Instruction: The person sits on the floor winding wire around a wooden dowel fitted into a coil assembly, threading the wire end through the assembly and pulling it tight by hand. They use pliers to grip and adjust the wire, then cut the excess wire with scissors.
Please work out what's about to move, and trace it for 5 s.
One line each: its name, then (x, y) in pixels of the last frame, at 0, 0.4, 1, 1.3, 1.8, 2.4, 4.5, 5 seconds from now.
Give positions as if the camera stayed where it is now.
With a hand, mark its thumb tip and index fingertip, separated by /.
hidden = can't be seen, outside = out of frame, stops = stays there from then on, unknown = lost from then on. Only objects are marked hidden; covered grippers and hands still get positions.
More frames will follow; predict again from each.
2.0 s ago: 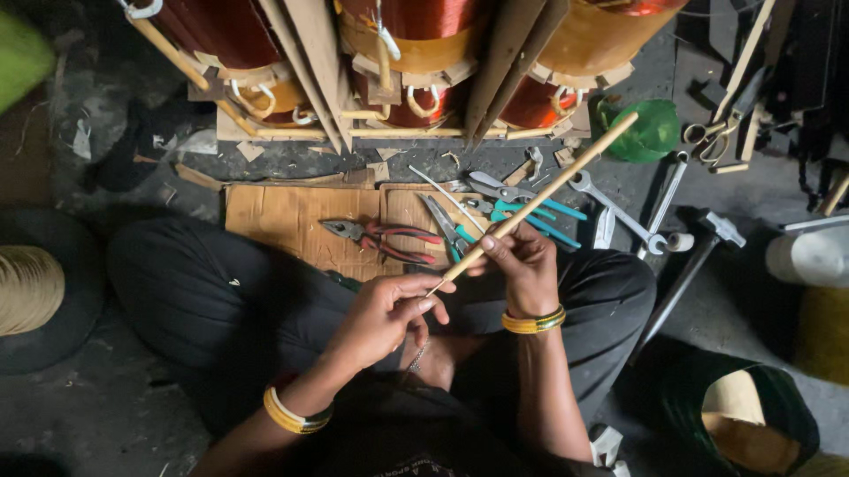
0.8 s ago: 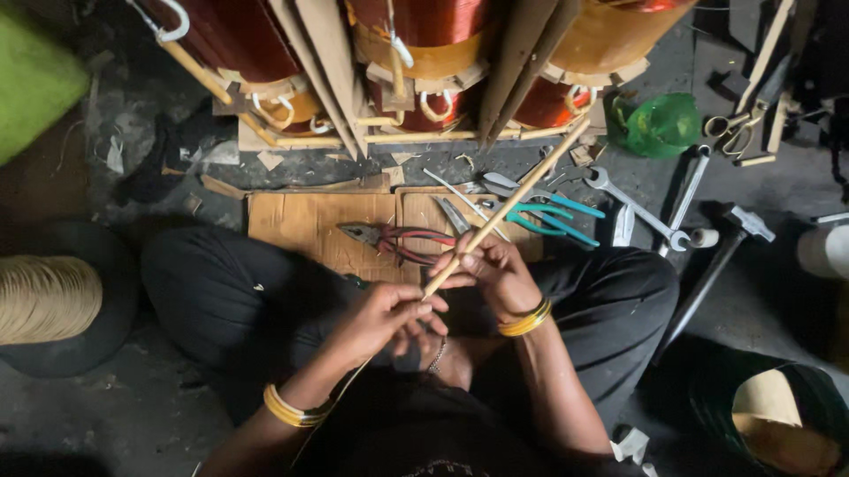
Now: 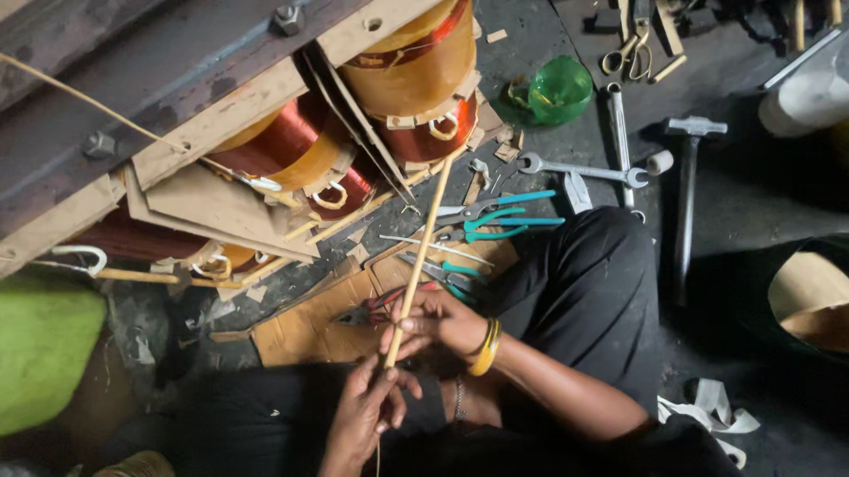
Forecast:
tan dowel-like sleeve tube: (421, 261) (415, 266) (404, 281) (401, 282) (400, 283) (376, 311) (481, 140) (486, 157)
long thin paper-covered wire: (379, 444) (374, 420) (369, 426) (363, 414) (363, 407) (456, 200) (630, 52) (634, 84)
left hand: (391, 371)/(403, 350) (375, 392)/(395, 397) (375, 400)/(390, 399) (365, 394)/(374, 381) (367, 408)/(378, 397) (305, 404)/(316, 380) unknown
right hand: (402, 324)/(393, 321) (398, 325)/(391, 323) (390, 338)/(383, 336) (384, 343)/(378, 341) (383, 342)/(376, 339) (433, 285)/(428, 254) (460, 141)/(455, 144) (467, 158)/(460, 160)

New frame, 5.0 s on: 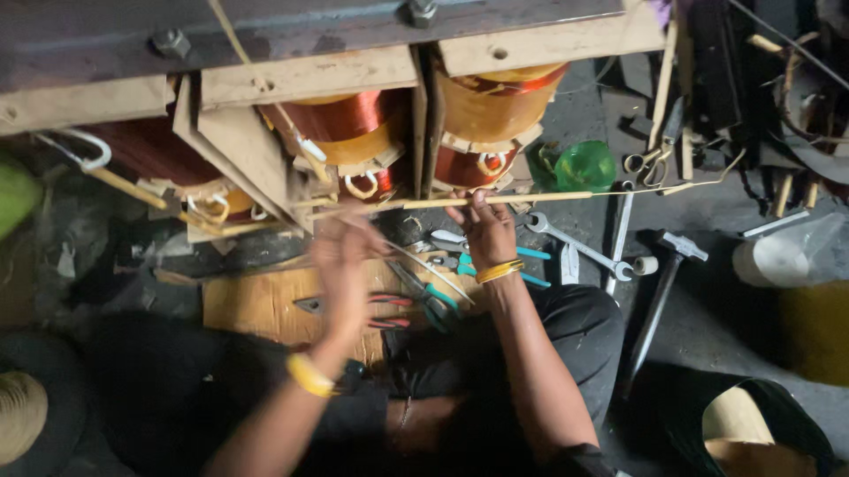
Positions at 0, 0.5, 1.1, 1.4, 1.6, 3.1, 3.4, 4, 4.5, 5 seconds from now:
tan dowel-like sleeve tube: (499, 200) (500, 202) (499, 199) (488, 214) (433, 228) (450, 269) (412, 280) (429, 278) (445, 282) (458, 334)
long thin paper-covered wire: (650, 191) (641, 193) (647, 186) (627, 197) (574, 202) (572, 216) (562, 209) (586, 220) (627, 212) (571, 438)
left hand: (359, 218)/(367, 206) (404, 217)/(400, 208) (404, 215)/(400, 206) (392, 231)/(390, 225) (331, 254)/(327, 244) (383, 287)/(388, 290) (380, 294)/(378, 310) (388, 295)/(383, 309) (399, 298)/(412, 301) (408, 294)/(414, 300)
right hand: (481, 194)/(474, 194) (480, 199)/(475, 197) (482, 200)/(474, 196) (472, 213)/(467, 212) (417, 236)/(413, 230) (401, 294)/(404, 281) (394, 299)/(397, 286) (393, 297)/(400, 286) (444, 287)/(452, 279) (435, 326)/(434, 330)

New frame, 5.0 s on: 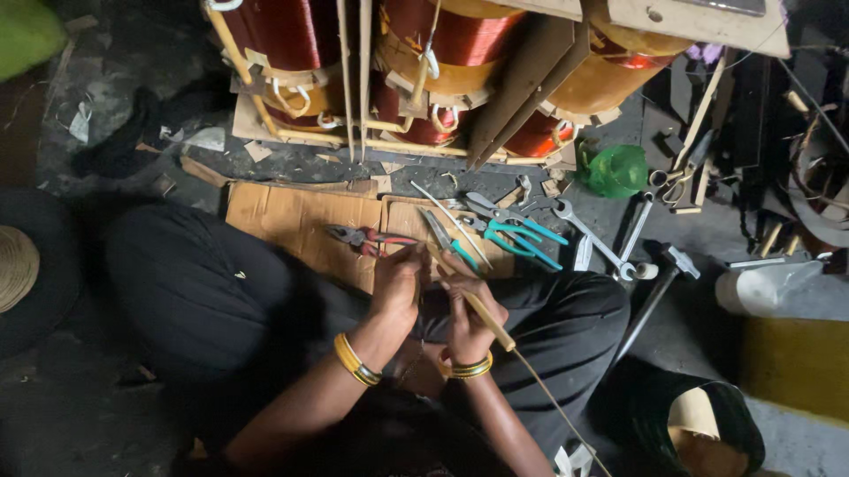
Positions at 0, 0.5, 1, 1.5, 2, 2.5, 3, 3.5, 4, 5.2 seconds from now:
tan dowel-like sleeve tube: (467, 294) (470, 244) (392, 283) (380, 224) (404, 242) (412, 232) (416, 237) (420, 234) (434, 233) (439, 244)
long thin paper-covered wire: (554, 404) (473, 294) (272, 337) (310, 329) (335, 355) (326, 378) (339, 382) (333, 387) (319, 384) (337, 378)
knife with steel blade: hidden hidden hidden hidden (440, 245) (375, 299) (387, 296) (382, 294) (384, 304) (437, 268)
left hand: (422, 248)/(427, 255) (412, 282)/(441, 264) (178, 403)/(206, 349) (317, 326)/(332, 298) (347, 335)/(361, 305) (347, 333)/(365, 301) (361, 332)/(379, 303) (358, 331)/(379, 299) (359, 320)/(378, 291) (381, 307)/(387, 314)
right hand: (453, 280)/(452, 284) (474, 239)/(464, 217) (427, 283)/(407, 268) (482, 244)/(483, 229) (446, 256)/(455, 248) (393, 318)/(395, 311) (396, 322)/(396, 312) (396, 325)/(400, 318) (384, 324)/(389, 318) (405, 286)/(402, 279)

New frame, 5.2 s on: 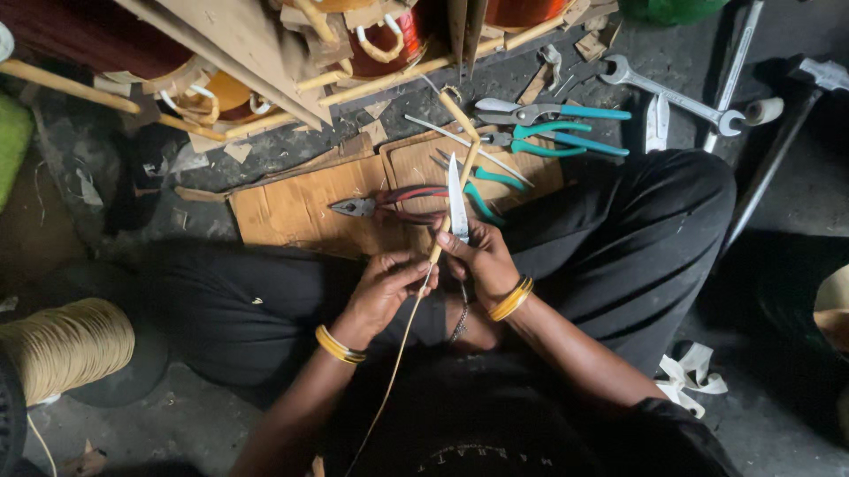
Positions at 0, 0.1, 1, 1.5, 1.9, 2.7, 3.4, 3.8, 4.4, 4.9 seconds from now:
tan dowel-like sleeve tube: (464, 175) (464, 177) (474, 172) (489, 173) (508, 177) (340, 252) (338, 285) (344, 297) hidden hidden
long thin paper-covered wire: (402, 347) (404, 351) (394, 338) (402, 294) (391, 267) (260, 243) outside outside outside outside
knife with steel blade: (459, 219) (461, 219) (462, 218) (469, 211) (483, 201) (421, 281) stops
left hand: (425, 263)/(434, 267) (427, 265)/(435, 271) (416, 275)/(429, 288) (406, 289)/(395, 265) (323, 316)/(357, 285) (190, 255)/(203, 242) (251, 119)/(123, 48) (263, 98)/outside (388, 132)/(395, 58) (427, 101)/(465, 26)
right hand: (439, 237)/(435, 230) (441, 237)/(437, 230) (442, 237)/(438, 230) (440, 229)/(441, 226) (453, 214)/(460, 220) outside outside unknown

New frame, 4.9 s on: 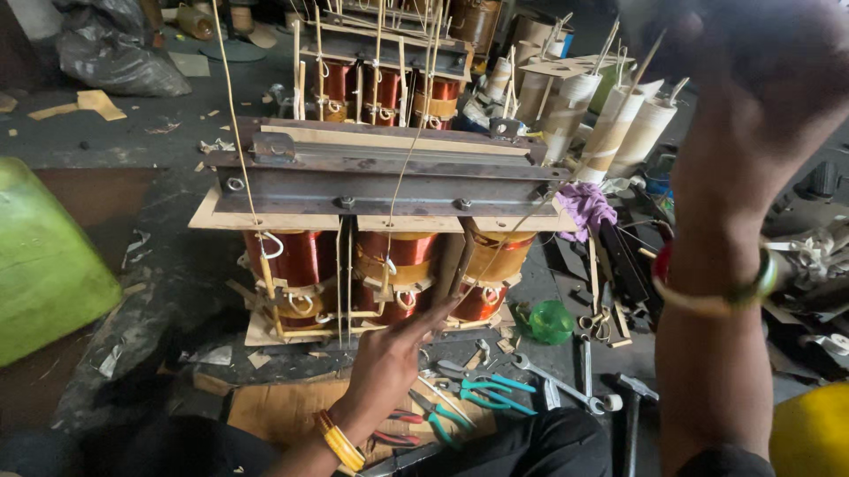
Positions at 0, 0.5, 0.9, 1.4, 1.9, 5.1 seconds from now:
tan dowel-like sleeve tube: hidden hidden (359, 436) (432, 426) (448, 409) (386, 450)
long thin paper-covered wire: (511, 238) (485, 250) (471, 279) (589, 281) (591, 281) (461, 298)
small square cardboard piece: (650, 27) (527, 169) (415, 326) (483, 345) (460, 370) (377, 472)
left hand: (422, 332)/(449, 298) (421, 348)/(424, 302) (365, 414)/(367, 401) (461, 397)/(463, 381) (466, 405)/(453, 404) (380, 460)/(382, 452)
right hand: (706, 43)/(743, 25) (541, 183)/(529, 173) (425, 365)/(418, 342) (507, 357)/(510, 360) (481, 398)/(495, 409) unknown

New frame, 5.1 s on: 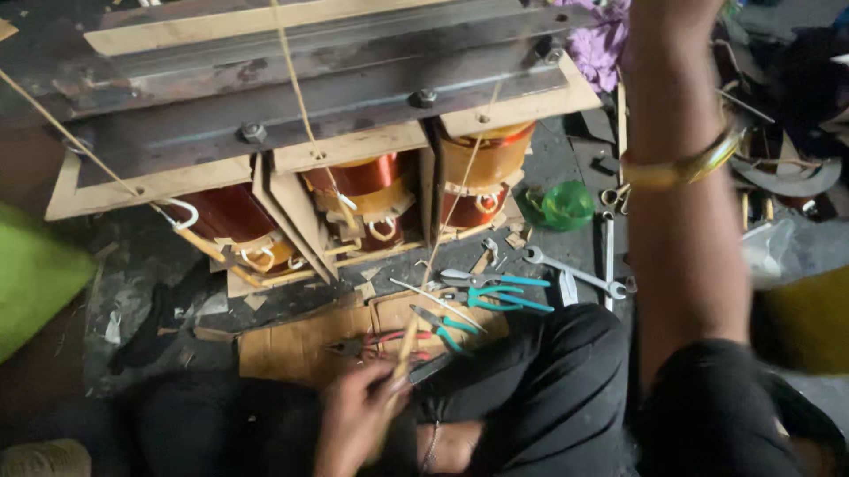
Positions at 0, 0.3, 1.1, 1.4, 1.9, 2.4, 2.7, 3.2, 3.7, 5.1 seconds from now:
tan dowel-like sleeve tube: (401, 364) (477, 284) (467, 224) (459, 219) (458, 211) (454, 212) (467, 216) (481, 216) (472, 216) (488, 206)
long thin paper-covered wire: (458, 199) (479, 136) (456, 142) (416, 130) (379, 121) (411, 127) (437, 134) (468, 151) (448, 134) (480, 144)
small square cardboard piece: (395, 384) (475, 278) (463, 201) (451, 203) (466, 217) (461, 219) (474, 228) (484, 224) stops
left hand: (396, 376)/(397, 367) (484, 278)/(479, 274) (469, 225)/(466, 218) (400, 235)/(391, 231) (401, 231)/(392, 230) (411, 232)/(398, 242) (419, 240)/(406, 241) (426, 252)/(414, 231) (476, 244)/(471, 207) (434, 281)/(426, 256)

